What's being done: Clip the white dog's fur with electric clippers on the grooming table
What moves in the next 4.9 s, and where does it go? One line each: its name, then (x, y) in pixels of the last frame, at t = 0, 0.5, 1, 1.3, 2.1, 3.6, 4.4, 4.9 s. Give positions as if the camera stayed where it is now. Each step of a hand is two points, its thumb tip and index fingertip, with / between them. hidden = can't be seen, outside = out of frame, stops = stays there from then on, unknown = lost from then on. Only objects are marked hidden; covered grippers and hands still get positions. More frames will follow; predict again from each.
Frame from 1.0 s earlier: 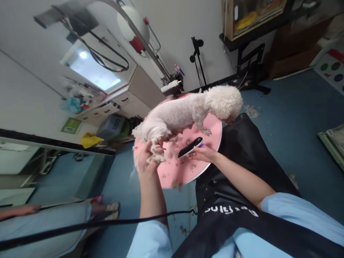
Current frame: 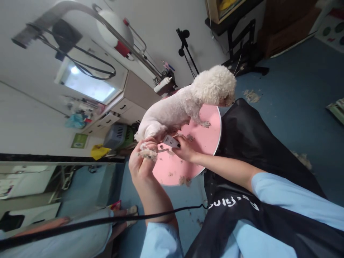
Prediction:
black and white electric clippers: (175, 143) (173, 135) (175, 134) (174, 132) (172, 140) (178, 134) (177, 142) (173, 144)
left hand: (146, 140)/(143, 140) (143, 142)/(142, 143) (144, 142)/(143, 144) (143, 143)/(142, 144) (148, 152)/(147, 139) (148, 161)/(152, 145) (147, 155)/(147, 151) (153, 156)/(152, 155)
right hand: (172, 148)/(171, 138) (172, 139)/(170, 130) (174, 137)/(170, 129) (175, 137)/(167, 128) (167, 145)/(169, 137) (181, 138)/(168, 131) (174, 146)/(173, 138) (168, 146)/(169, 139)

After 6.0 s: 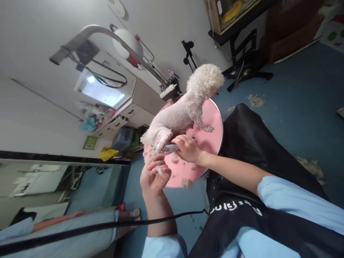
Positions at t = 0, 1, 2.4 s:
left hand: (159, 156)/(153, 160) (151, 147)/(147, 152) (152, 150)/(147, 157)
right hand: (175, 147)/(170, 142) (166, 154)/(170, 144) (167, 147)/(168, 138)

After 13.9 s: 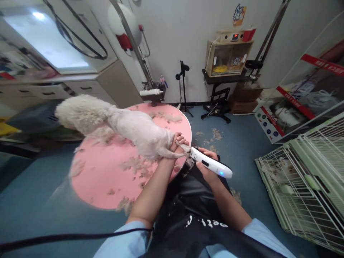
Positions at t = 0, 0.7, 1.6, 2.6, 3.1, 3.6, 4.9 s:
black and white electric clippers: (211, 163) (206, 158) (167, 185) (153, 192) (203, 175) (206, 167) (191, 173)
left hand: (180, 133)/(177, 136) (179, 133)/(176, 135) (177, 125)/(174, 127) unknown
right hand: (198, 162)/(205, 154) (193, 159)/(201, 151) (172, 184)/(163, 178) (159, 194)/(152, 188) (191, 177)/(197, 169) (194, 167)/(202, 159) (180, 172)/(190, 163)

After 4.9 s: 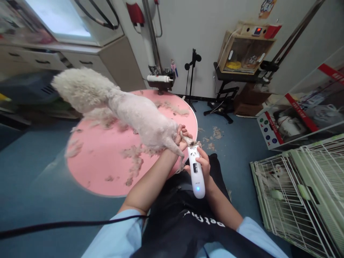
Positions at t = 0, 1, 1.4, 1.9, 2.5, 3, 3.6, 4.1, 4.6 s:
black and white electric clippers: (196, 171) (211, 153) (212, 154) (206, 169) (205, 166) (204, 165) (204, 175) (198, 172) (199, 170)
right hand: (185, 167)/(196, 160) (206, 156)/(205, 148) (211, 159)/(204, 150) (193, 169)/(194, 160) (193, 168)/(196, 159) (194, 167)/(195, 159) (191, 170)/(201, 164) (187, 171)/(196, 163) (184, 170)/(194, 162)

